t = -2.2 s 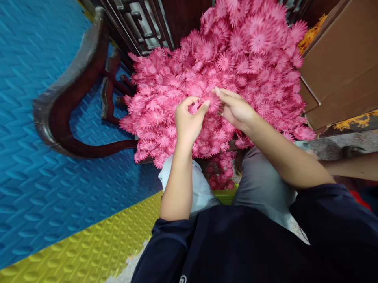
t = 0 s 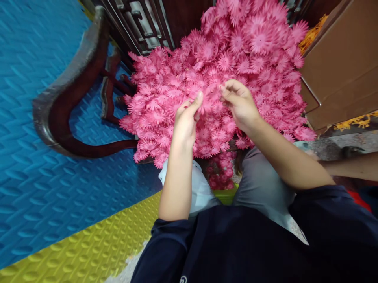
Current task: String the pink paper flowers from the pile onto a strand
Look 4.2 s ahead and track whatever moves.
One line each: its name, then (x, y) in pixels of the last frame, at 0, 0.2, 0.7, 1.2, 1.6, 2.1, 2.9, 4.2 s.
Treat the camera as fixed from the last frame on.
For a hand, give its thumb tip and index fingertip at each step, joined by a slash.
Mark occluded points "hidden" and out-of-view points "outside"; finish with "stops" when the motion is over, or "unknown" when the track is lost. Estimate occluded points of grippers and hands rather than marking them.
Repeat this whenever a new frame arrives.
small stack of pink paper flowers: (198, 101) (197, 101) (203, 105) (198, 102) (201, 110) (205, 99) (211, 100) hidden
right hand: (221, 85)/(220, 91) (234, 78)/(229, 82) (204, 106)/(207, 107) (214, 93)/(221, 82) (200, 114)/(205, 115) (207, 95)/(210, 103) (209, 90)/(215, 108) (241, 104)/(243, 106)

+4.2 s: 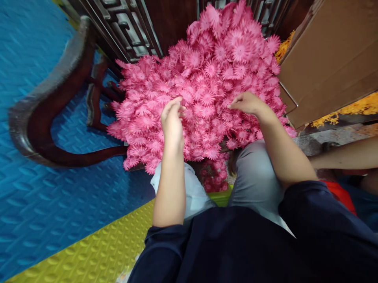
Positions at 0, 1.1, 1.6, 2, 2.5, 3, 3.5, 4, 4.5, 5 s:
small stack of pink paper flowers: hidden (228, 107) (211, 99) (199, 109) (206, 107) (211, 108) (212, 108) (211, 108) (209, 108) (207, 112)
left hand: (176, 97)/(180, 98) (184, 107)/(189, 104) (195, 108)/(198, 108) (202, 114)/(197, 108) (202, 107)/(204, 109) (210, 107)/(208, 107) (210, 108)/(207, 115) (209, 108)/(206, 113) (203, 103)/(199, 106) (211, 108)/(205, 115)
right hand: (228, 107)/(230, 108) (229, 114)/(226, 108) (207, 100)/(205, 94) (200, 109)/(197, 107) (207, 103)/(202, 106) (212, 93)/(205, 106) (212, 96)/(205, 102) (209, 99)/(207, 103) (209, 102)/(205, 98) (209, 108)/(206, 110)

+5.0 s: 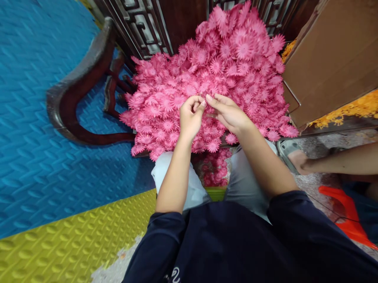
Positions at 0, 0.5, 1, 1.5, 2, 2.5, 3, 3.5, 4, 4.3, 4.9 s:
small stack of pink paper flowers: (206, 102) (211, 104) (225, 99) (213, 107) (217, 106) (216, 105) (213, 107) (210, 105) (211, 105) (213, 105) (215, 106)
left hand: (210, 99)/(205, 106) (200, 102)/(199, 106) (192, 91)/(189, 100) (203, 102)/(203, 105) (204, 95)/(201, 104) (186, 95)/(178, 95) (212, 100)/(209, 106) (206, 94)/(204, 106) (206, 95)/(198, 96) (214, 100)/(210, 99) (216, 101)/(211, 109)
right hand: (206, 96)/(205, 101) (212, 91)/(210, 98) (228, 91)/(225, 91) (211, 97)/(214, 100) (219, 97)/(221, 99) (217, 99)/(221, 99) (212, 102)/(215, 101) (209, 102)/(214, 101) (210, 102)/(217, 99) (212, 102)/(217, 99) (212, 96)/(213, 102)

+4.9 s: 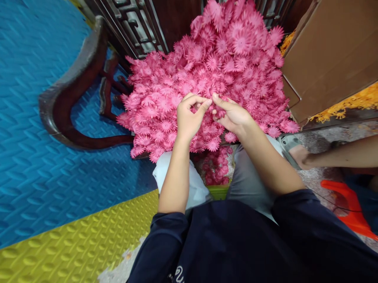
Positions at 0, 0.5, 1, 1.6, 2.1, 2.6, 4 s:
left hand: (214, 99)/(209, 107) (204, 95)/(205, 101) (204, 93)/(204, 103) (201, 94)/(203, 104) (200, 95)/(202, 106) (206, 98)/(203, 109) (210, 100)/(207, 106)
right hand: (210, 94)/(212, 100) (213, 89)/(208, 98) (206, 99)/(209, 97) (204, 101)/(207, 100) (202, 103)/(205, 103) (202, 100)/(206, 103) (209, 99)/(212, 103)

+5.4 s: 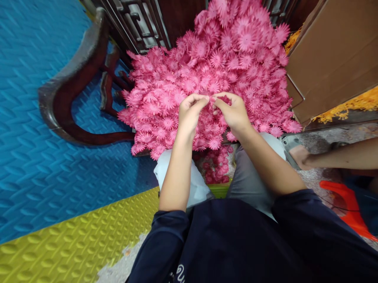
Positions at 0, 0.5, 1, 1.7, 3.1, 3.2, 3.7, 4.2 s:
small stack of pink paper flowers: (213, 102) (212, 100) (226, 100) (213, 101) (208, 102) stops
left hand: (208, 98)/(207, 102) (208, 91)/(206, 100) (169, 88)/(168, 92) (206, 91)/(205, 97) (203, 89)/(200, 97) (205, 91)/(202, 98) (206, 90)/(205, 101) (204, 85)/(205, 101)
right hand: (210, 95)/(210, 99) (212, 92)/(213, 98) (224, 87)/(220, 92) (214, 92)/(215, 96) (210, 95)/(210, 97) (207, 97)/(209, 98) (206, 97)/(207, 100) (207, 96)/(209, 103)

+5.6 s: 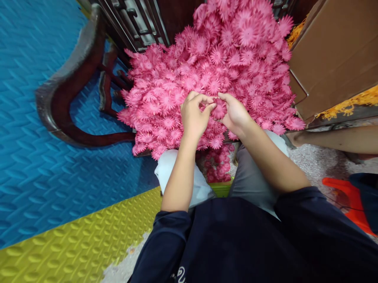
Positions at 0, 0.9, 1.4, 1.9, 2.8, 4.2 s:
small stack of pink paper flowers: (218, 106) (211, 103) (217, 105) (215, 107) (216, 106) (205, 100)
left hand: (214, 105)/(213, 105) (203, 96)/(204, 97) (186, 88)/(184, 91) (213, 98)/(210, 102) (182, 90)/(175, 86) (200, 89)/(194, 93)
right hand: (216, 88)/(211, 98) (206, 99)/(211, 99) (210, 98)/(215, 98) (210, 99)/(213, 99) (212, 100)/(212, 98) (209, 98)/(211, 101)

